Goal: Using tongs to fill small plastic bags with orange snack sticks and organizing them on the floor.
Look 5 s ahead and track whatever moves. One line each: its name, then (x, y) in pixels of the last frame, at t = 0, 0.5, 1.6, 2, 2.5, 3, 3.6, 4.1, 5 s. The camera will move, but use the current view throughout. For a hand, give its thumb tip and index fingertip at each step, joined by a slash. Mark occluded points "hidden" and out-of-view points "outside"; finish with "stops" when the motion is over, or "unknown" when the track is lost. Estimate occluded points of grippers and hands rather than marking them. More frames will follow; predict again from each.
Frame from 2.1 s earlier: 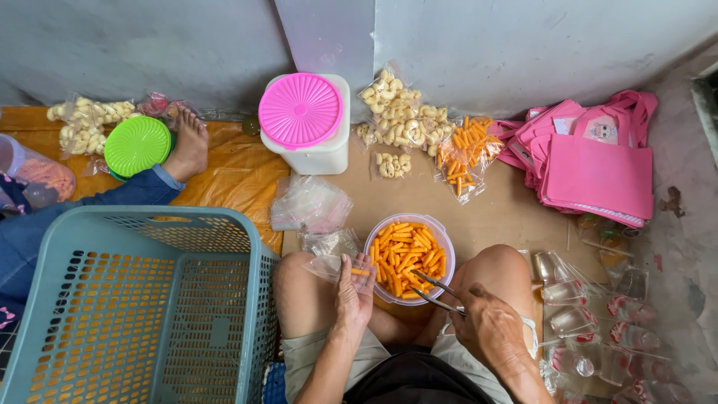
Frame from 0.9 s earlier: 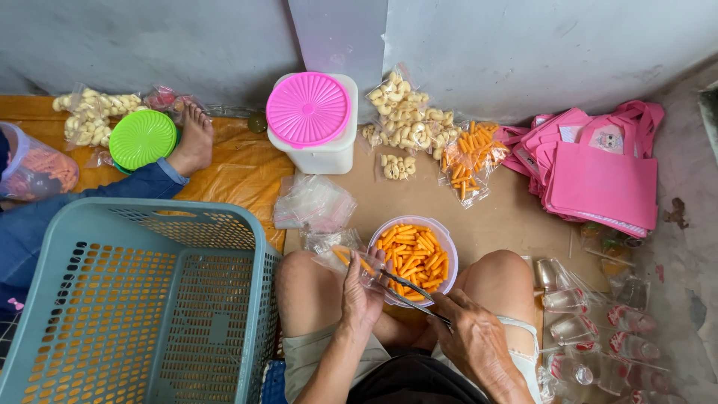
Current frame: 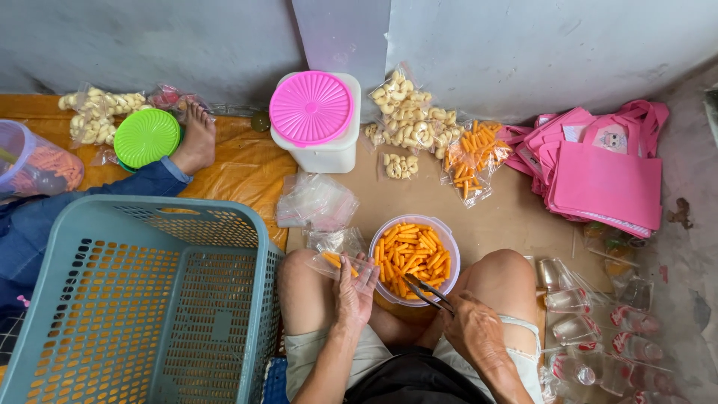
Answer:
metal tongs: (430, 294) (418, 301) (432, 299) (402, 296) (419, 292) (438, 295) (400, 295) (413, 290) (394, 291)
small plastic bag of orange sticks: (342, 265) (351, 262) (344, 264) (356, 260) (348, 262) (344, 261) (354, 258) (341, 261) (348, 261)
left hand: (343, 262)/(345, 251) (371, 271)/(367, 251) (351, 262)/(349, 248) (373, 271)/(373, 250) (357, 263)/(355, 246) (355, 262)/(351, 246) (369, 271)/(370, 248) (349, 262)/(348, 246) (357, 265)/(364, 249)
right hand: (448, 310)/(450, 304) (436, 324)/(434, 303) (451, 319)/(448, 309) (420, 319)/(420, 300) (437, 311)/(441, 299) (460, 315)/(456, 303) (420, 321)/(420, 295) (432, 309)/(432, 299) (412, 316)/(413, 293)

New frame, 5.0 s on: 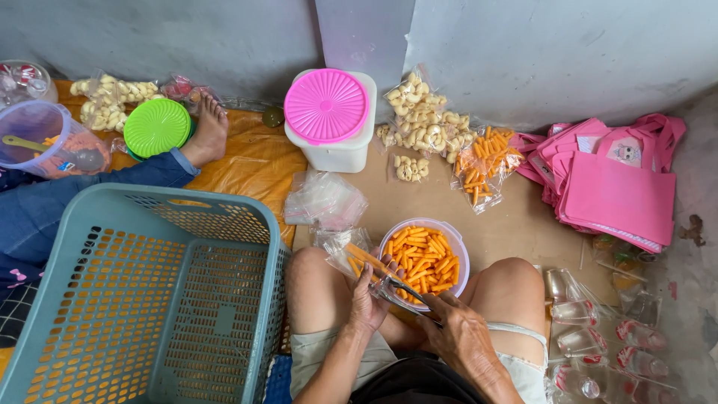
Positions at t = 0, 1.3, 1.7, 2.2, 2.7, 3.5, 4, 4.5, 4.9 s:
metal tongs: (406, 295) (410, 298) (428, 288) (423, 290) (414, 298) (412, 284) (431, 293) (419, 298) (450, 295)
left hand: (369, 266)/(376, 251) (365, 263)/(373, 250) (350, 259)/(353, 248) (356, 260)/(356, 247) (374, 266)/(376, 250) (351, 259)/(354, 245) (355, 257)/(361, 247) (357, 254)/(368, 243) (359, 259)/(362, 247)
right hand: (424, 321)/(425, 298) (429, 322)/(430, 301) (445, 316)/(452, 295) (442, 307)/(440, 292) (431, 322)/(431, 299) (427, 301)/(432, 291) (450, 317)/(449, 299) (440, 322)/(437, 301) (463, 316)/(467, 304)

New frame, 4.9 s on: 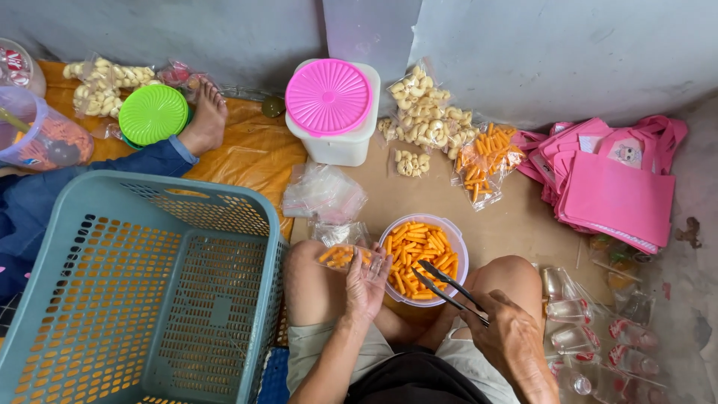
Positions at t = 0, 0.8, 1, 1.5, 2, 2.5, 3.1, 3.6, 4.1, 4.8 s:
metal tongs: (450, 292) (436, 301) (421, 297) (422, 293) (436, 298) (456, 298) (436, 292) (414, 285) (445, 270) (459, 264)
small plastic bag of orange sticks: (348, 257) (353, 261) (372, 264) (358, 261) (357, 263) (357, 265) (357, 263) (364, 268) (374, 267) (397, 275)
left hand: (358, 254)/(362, 242) (366, 258)/(367, 245) (383, 265)/(393, 253) (369, 260)/(369, 244) (364, 256)/(368, 246) (363, 259)/(371, 249) (365, 256)/(370, 248) (373, 266)/(384, 252) (378, 266)/(390, 251) (399, 275)/(408, 252)
right hand: (463, 313)/(466, 301) (456, 322)/(453, 311) (438, 318)/(437, 301) (440, 308)/(449, 303) (457, 320)/(454, 306) (475, 316)/(473, 298) (461, 292)/(462, 284) (432, 302)/(429, 282) (447, 293)/(460, 267) (413, 303)/(415, 298)

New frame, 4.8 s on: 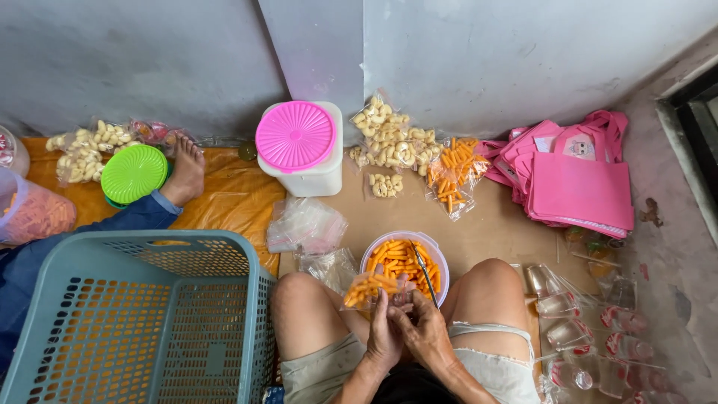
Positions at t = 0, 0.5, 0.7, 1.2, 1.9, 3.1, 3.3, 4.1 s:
small plastic bag of orange sticks: (374, 291) (401, 295) (403, 298) (409, 310) (412, 329) (410, 319) stops
left hand: (375, 290)/(383, 267) (380, 294)/(380, 268) (381, 293)/(379, 274) (408, 305)/(400, 308) (408, 309)/(411, 306) (405, 308)/(404, 300) stops
right hand: (392, 315)/(394, 310) (416, 315)/(425, 308) (422, 311)/(424, 308) (437, 298)/(441, 293) (432, 302)/(434, 298) (427, 307)/(433, 300) (426, 306)/(434, 301) (421, 310)/(427, 302)

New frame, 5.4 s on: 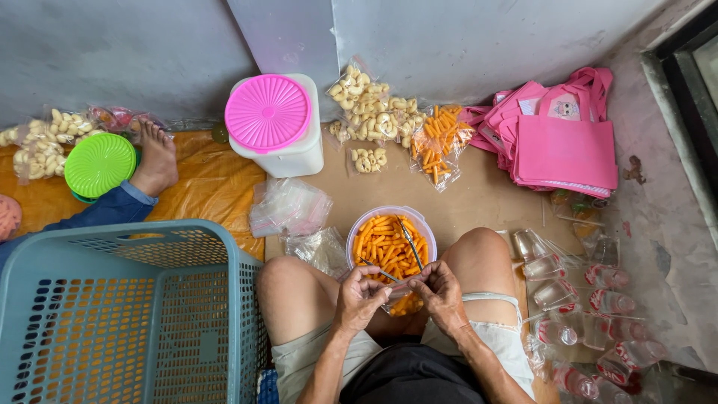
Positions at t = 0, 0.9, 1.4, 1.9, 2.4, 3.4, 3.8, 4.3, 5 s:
small plastic bag of orange sticks: (403, 299) (417, 290) (439, 131) stops
left hand: (387, 294)/(380, 272) (363, 278)/(357, 270) (332, 255)/(334, 249) (334, 255)/(322, 230) (332, 244)/(331, 241) (330, 235)/(331, 237) (327, 233)/(329, 238) (324, 234)/(322, 243) (304, 238)/(293, 225)
right hand: (412, 284)/(421, 277) (439, 269)/(434, 263) (462, 259)/(479, 236) (451, 271)/(464, 248) (445, 271)/(460, 244) (439, 272)/(452, 245) (439, 272)/(451, 245) (438, 271)/(451, 242) (436, 257)/(445, 235)

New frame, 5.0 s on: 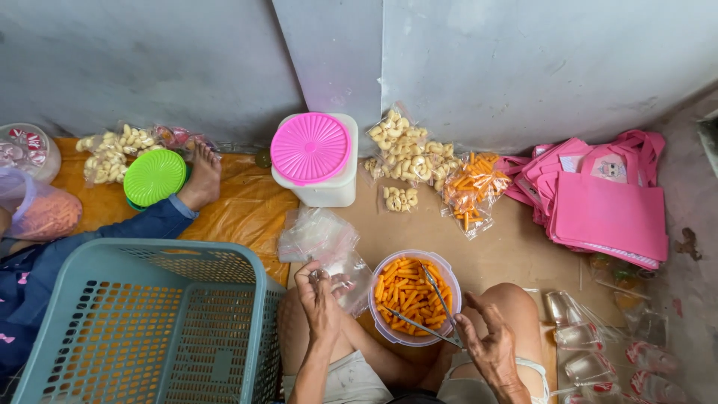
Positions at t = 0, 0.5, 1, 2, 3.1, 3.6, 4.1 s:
metal tongs: (430, 311) (430, 311) (433, 307) (422, 350) (403, 331) (401, 358) (417, 291)
small empty clear plastic bag: (343, 281) (389, 348) (384, 329) (355, 311) (374, 319) (332, 320) (336, 319)
left hand: (328, 278)/(319, 263) (394, 352)/(392, 334) (383, 328)/(371, 317) (377, 322)/(371, 314) (400, 340)/(389, 324) (342, 311)/(338, 300) (336, 307)/(349, 299)
right hand: (457, 318)/(469, 296) (401, 333)/(401, 311) (436, 335)/(447, 306) (448, 386)/(441, 371) (421, 365)/(423, 338) (425, 389)/(419, 365) (442, 299)/(437, 291)

